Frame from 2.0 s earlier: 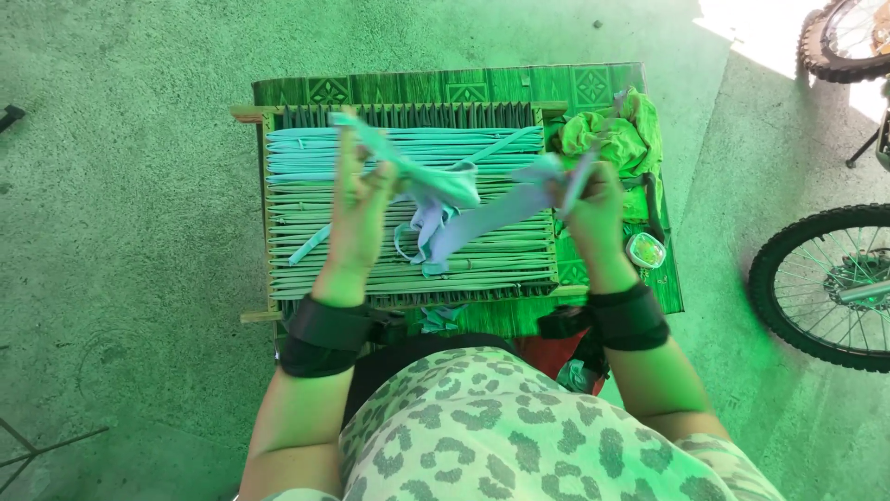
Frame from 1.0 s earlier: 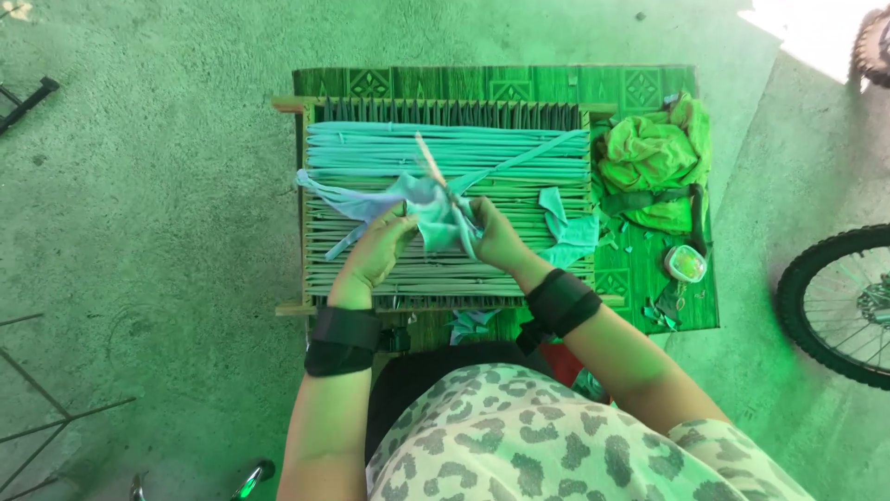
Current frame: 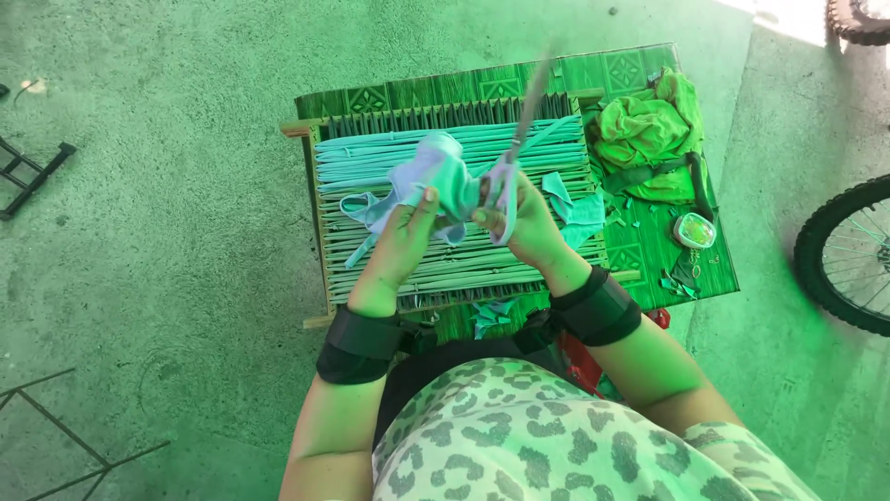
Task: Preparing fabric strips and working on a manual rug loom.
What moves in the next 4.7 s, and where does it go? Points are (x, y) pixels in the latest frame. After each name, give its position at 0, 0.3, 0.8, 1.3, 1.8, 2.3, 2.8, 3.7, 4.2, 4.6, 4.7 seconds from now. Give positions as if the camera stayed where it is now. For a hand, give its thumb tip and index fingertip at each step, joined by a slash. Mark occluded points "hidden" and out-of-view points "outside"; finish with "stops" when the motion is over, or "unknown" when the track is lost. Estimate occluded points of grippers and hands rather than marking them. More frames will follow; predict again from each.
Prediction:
large scissors with lilac handles: (513, 156) (566, 146) (526, 200) (537, 243) (548, 223) (547, 222) (554, 215) (621, 198) (568, 294) (573, 247) (571, 236)
light blue fabric piece with trailing strip: (431, 181) (461, 179) (446, 166) (464, 144) (481, 161) (491, 163) (489, 170) (595, 66) (524, 178) (534, 158) (532, 142)
left hand: (423, 191)/(452, 193) (429, 191)/(454, 160) (455, 164)/(464, 146) (494, 165)/(494, 130) (521, 182)/(532, 158) (535, 185)/(547, 163) (535, 196)/(547, 174) (581, 81)/(591, 52) (507, 249)/(515, 226) (499, 161)/(511, 151) (494, 137)/(507, 127)
right hand: (476, 216)/(482, 183) (506, 213)/(527, 173) (531, 245)/(528, 229) (556, 286)/(541, 275) (557, 266)/(541, 255) (552, 262)/(543, 260) (563, 254)/(546, 252) (608, 250)/(608, 240) (570, 328)/(571, 329) (576, 275)/(576, 276) (571, 264)/(572, 264)

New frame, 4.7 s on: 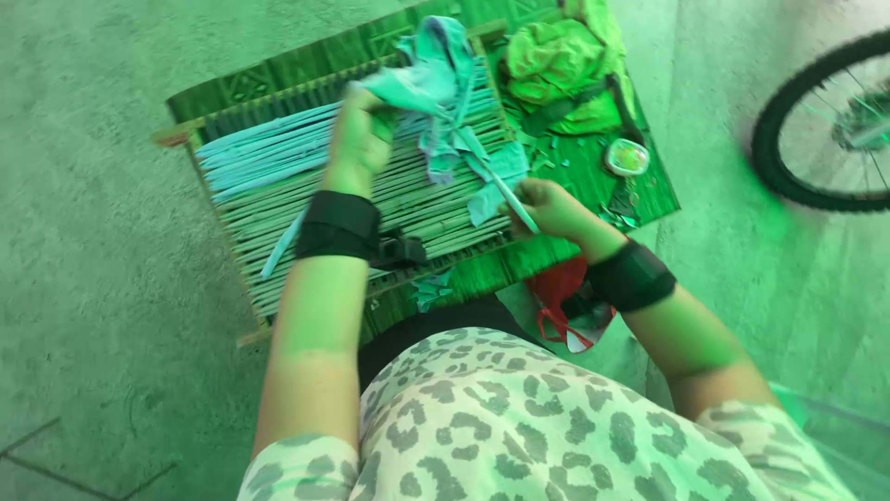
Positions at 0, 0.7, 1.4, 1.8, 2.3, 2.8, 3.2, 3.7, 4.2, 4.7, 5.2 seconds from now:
large scissors with lilac handles: (498, 181) (422, 94) (480, 198) (548, 165) (516, 40) (510, 28) outside (498, 64) (502, 120) (518, 220) (523, 201)
light blue fabric piece with trailing strip: (428, 86) (319, 66) (333, 117) (376, 135) (418, 124) (385, 99) (415, 97) (426, 149) (438, 161) (400, 130) (431, 131)
left hand: (384, 90)/(396, 75) (248, 57)/(258, 52) (302, 118)/(313, 103) (382, 156)/(385, 126) (389, 163)/(401, 90) (370, 114)/(356, 68) (348, 107)/(342, 56) (390, 143)/(411, 124) (418, 167)/(434, 155) (419, 173)/(407, 112) (452, 171)/(439, 123)
right hand: (502, 211)/(505, 211) (429, 118)/(449, 133) (504, 238)/(517, 227) (541, 217)/(542, 199) (485, 127)/(503, 100) (494, 133)/(511, 94) (509, 78)/(528, 43) (484, 130)/(504, 109) (495, 178)/(527, 160) (551, 269)/(535, 252) (565, 239)/(528, 227)

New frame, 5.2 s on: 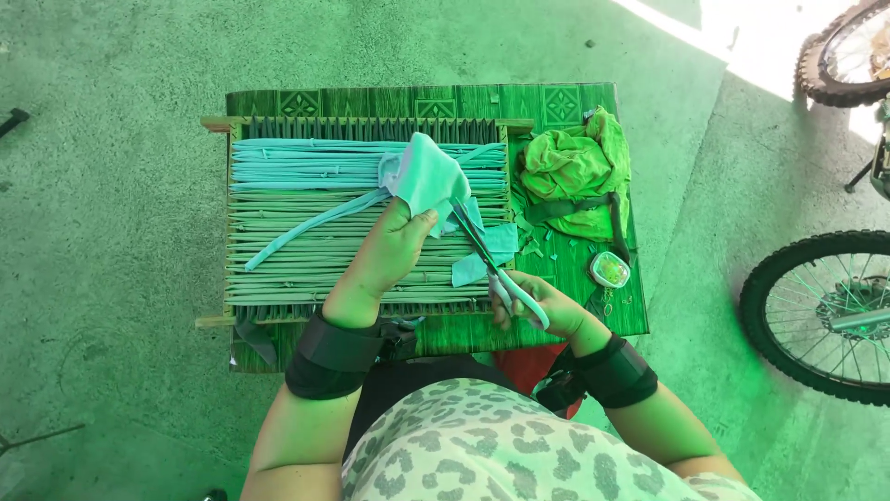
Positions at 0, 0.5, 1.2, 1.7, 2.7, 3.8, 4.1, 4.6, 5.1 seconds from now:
large scissors with lilac handles: (491, 264) (488, 261) (488, 259) (490, 249) (487, 255) (485, 250) (485, 244) (485, 241) (490, 253)
light blue fabric piece with trailing strip: (428, 178) (416, 191) (418, 195) (433, 203) (408, 180) (406, 176) (420, 186) (412, 186) (406, 163)
left hand: (435, 216)/(438, 174) (419, 234)/(421, 180) (424, 239)/(429, 175) (439, 250)/(448, 186) (389, 175)/(405, 151) (415, 186)/(411, 156) (448, 211)/(438, 176) (404, 182)/(410, 152) (393, 170)/(400, 132)
right hand: (515, 309)/(490, 291) (517, 305)/(494, 292) (505, 301)/(505, 296) (515, 290)/(494, 286) (499, 291)/(501, 289) (497, 291)/(500, 289) (510, 289)/(498, 286) (498, 286)/(499, 280) (502, 294)/(503, 289)

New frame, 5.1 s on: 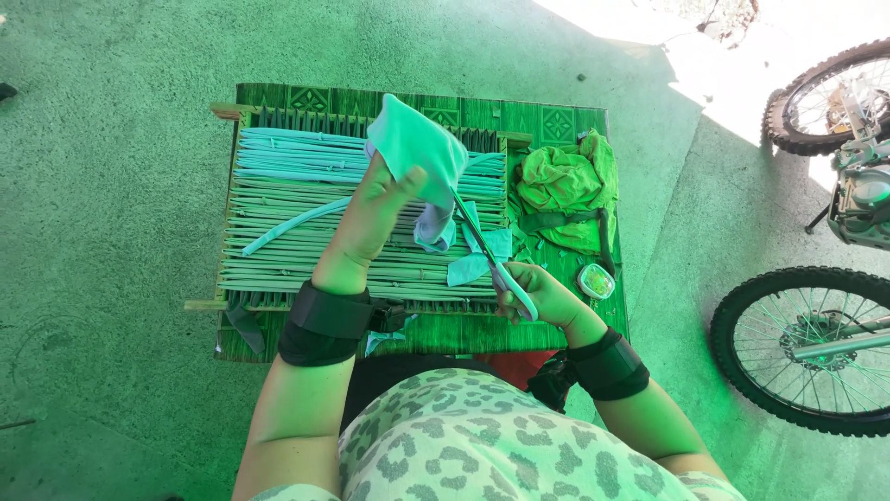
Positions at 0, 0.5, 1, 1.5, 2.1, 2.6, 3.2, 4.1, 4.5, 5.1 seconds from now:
large scissors with lilac handles: (488, 256) (489, 246) (489, 241) (487, 241) (484, 230) (486, 245) (504, 257) (518, 266) (495, 151) (541, 122)
light blue fabric piece with trailing strip: (420, 156) (420, 164) (421, 168) (430, 173) (438, 183) (430, 199) (451, 221) (396, 186) (448, 217) (446, 200)
left hand: (408, 160)/(416, 126) (418, 175)/(420, 136) (448, 205)/(419, 136) (456, 217)/(435, 144) (466, 235)/(459, 178) (410, 183)/(389, 146) (437, 209)/(447, 212) (318, 167)/(376, 138) (436, 210)/(452, 195) (372, 211)/(441, 199)
right hand: (497, 296)/(498, 293) (501, 292)/(497, 285) (514, 287)/(484, 274) (506, 286)/(494, 288) (504, 274)/(489, 277) (506, 288)/(493, 285) (521, 302)/(518, 294) (519, 300)/(514, 285) (483, 201)/(480, 198) (483, 189)/(499, 163)

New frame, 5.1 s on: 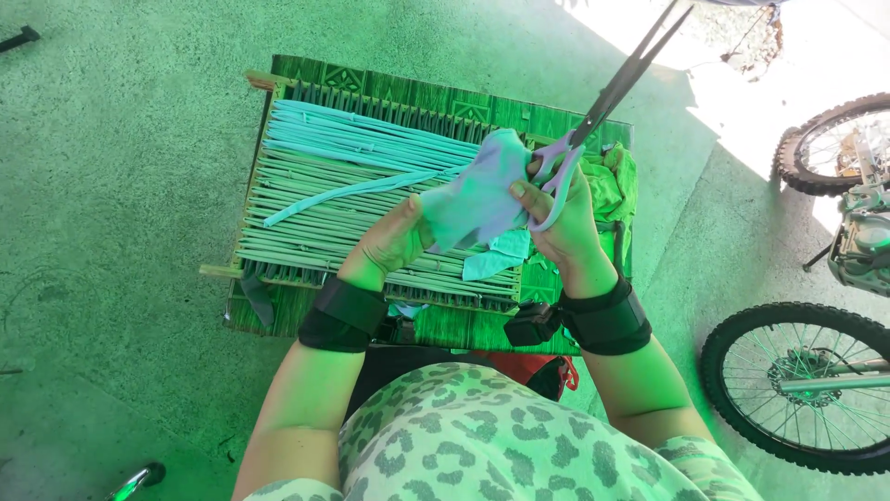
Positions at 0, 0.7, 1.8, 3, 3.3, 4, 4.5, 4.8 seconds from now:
large scissors with lilac handles: (584, 131) (529, 246) (513, 256) (506, 246) (508, 251) (504, 238) (504, 255) (496, 259)
light blue fabric piece with trailing strip: (480, 198) (453, 192) (480, 184) (461, 203) (460, 189) (461, 192) (442, 200) (435, 209)
left hand: (409, 199)/(472, 197) (423, 172)/(458, 160) (444, 164)/(485, 157) (456, 180)/(471, 164) (468, 181)/(467, 165) (475, 192)/(467, 146) (459, 218)/(456, 147) (452, 225)/(462, 169)
right hand: (517, 190)/(536, 167) (535, 285)/(526, 265) (527, 314)/(511, 290) (511, 287)/(509, 284) (515, 300)/(513, 290) (510, 276)/(503, 274) (538, 296)/(517, 295) (526, 295)/(502, 294)

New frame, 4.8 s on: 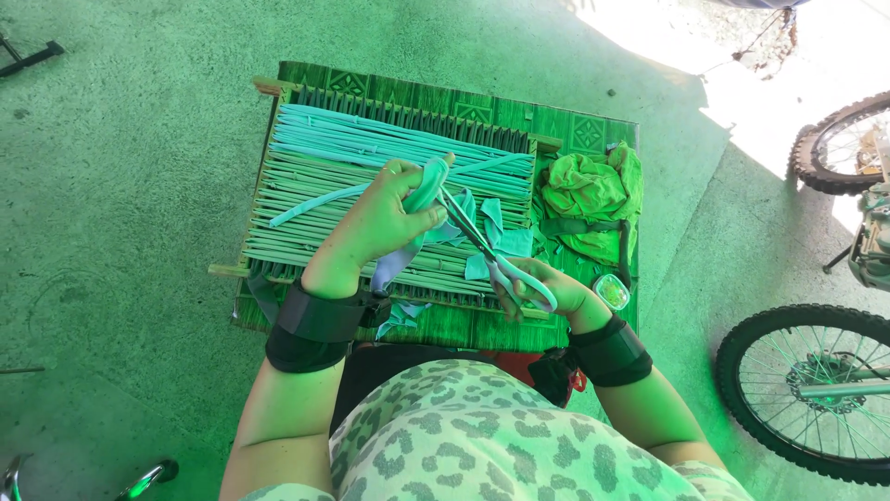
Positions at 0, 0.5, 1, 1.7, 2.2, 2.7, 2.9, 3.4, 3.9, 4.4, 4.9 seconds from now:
large scissors with lilac handles: (487, 252) (481, 250) (494, 236) (493, 237) (492, 232) (500, 209) (485, 203) (454, 160) (427, 265) (421, 261) (420, 254)
light blue fabric piece with trailing strip: (424, 202) (416, 194) (442, 211) (444, 216) (450, 224) (434, 228) (424, 224) (399, 219) (377, 186) (377, 185) (374, 179)
left hand: (442, 217)/(450, 162) (432, 203)/(426, 127) (462, 228)/(447, 133) (457, 225)/(461, 154) (468, 235)/(484, 171) (440, 217)/(454, 206) (423, 202)/(439, 186) (397, 203)/(417, 213) (369, 144)/(401, 131) (365, 138)/(404, 127) (352, 126)/(395, 114)
right hand: (516, 287)/(495, 287) (510, 286)/(485, 282) (520, 276)/(487, 262) (519, 279)/(500, 272) (520, 270)/(494, 269) (490, 254)/(495, 244) (462, 248)/(476, 229) (419, 201)/(439, 187) (418, 307)/(426, 284) (414, 297)/(423, 288) (411, 299)/(421, 288)

